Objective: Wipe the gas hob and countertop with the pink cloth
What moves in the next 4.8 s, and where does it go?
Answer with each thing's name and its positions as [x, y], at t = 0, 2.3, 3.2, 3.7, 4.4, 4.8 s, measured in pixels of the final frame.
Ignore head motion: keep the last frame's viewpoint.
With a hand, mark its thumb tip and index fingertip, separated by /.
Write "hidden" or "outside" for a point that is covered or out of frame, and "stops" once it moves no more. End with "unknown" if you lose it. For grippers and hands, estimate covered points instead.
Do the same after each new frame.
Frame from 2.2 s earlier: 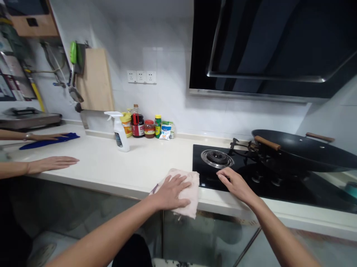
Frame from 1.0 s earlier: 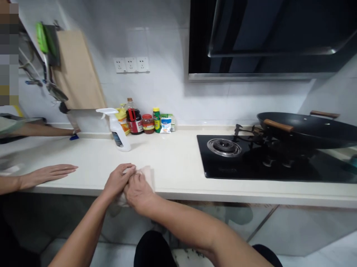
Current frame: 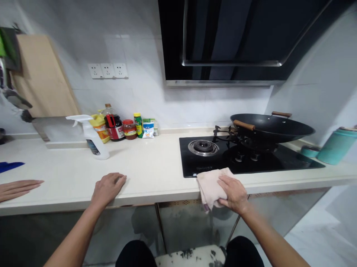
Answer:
pink cloth: [214, 187] [191, 141] [200, 163] [194, 175] [206, 164] [183, 169]
right hand: [217, 198]/[216, 184] [181, 140]/[183, 138] [188, 164]/[188, 157] [185, 170]/[184, 163] [210, 153]/[209, 149] [175, 174]/[174, 166]

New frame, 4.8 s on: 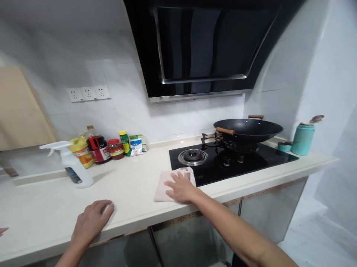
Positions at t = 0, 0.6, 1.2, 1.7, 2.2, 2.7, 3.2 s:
pink cloth: [175, 184] [210, 171] [209, 155] [192, 154] [176, 153] [174, 166] [199, 172]
right hand: [167, 191]/[165, 182] [203, 168]/[205, 164] [207, 150]/[207, 151] unknown

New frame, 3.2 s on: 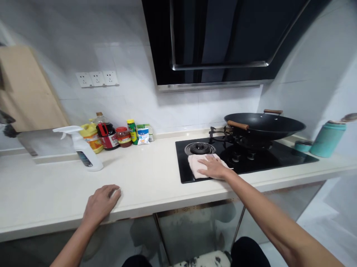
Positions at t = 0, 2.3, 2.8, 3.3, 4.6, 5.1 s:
pink cloth: [205, 165] [180, 170] [217, 148] [220, 147] [218, 172] [272, 162]
right hand: [197, 171]/[198, 161] [175, 173]/[177, 164] [217, 149]/[219, 145] [213, 145]/[214, 144] [216, 178]/[216, 172] [271, 161]/[272, 158]

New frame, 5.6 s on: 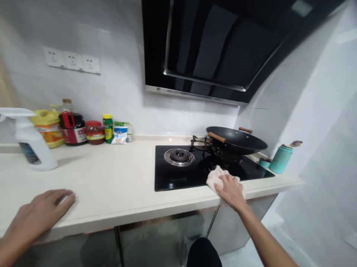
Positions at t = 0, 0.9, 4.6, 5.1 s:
pink cloth: [221, 180] [118, 199] [109, 156] [139, 156]
left hand: [71, 195]/[69, 195] [85, 195]/[87, 190] [119, 152]/[110, 150] [147, 154]/[142, 151]
right hand: [217, 183]/[219, 179] [115, 205]/[114, 191] unknown

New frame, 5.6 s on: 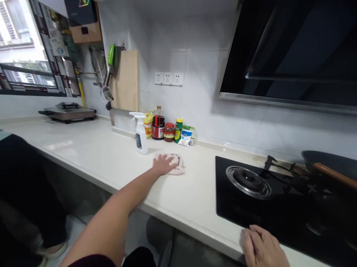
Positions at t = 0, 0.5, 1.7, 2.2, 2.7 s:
pink cloth: [170, 164] [118, 179] [149, 202] [114, 182] [161, 203]
left hand: [178, 165]/[174, 158] [129, 178]/[127, 170] [145, 216]/[148, 201] [115, 192]/[119, 181] [162, 217]/[168, 201]
right hand: [246, 237]/[244, 232] [247, 244]/[246, 229] [248, 243]/[245, 229] [248, 240]/[244, 227] [257, 251]/[249, 235]

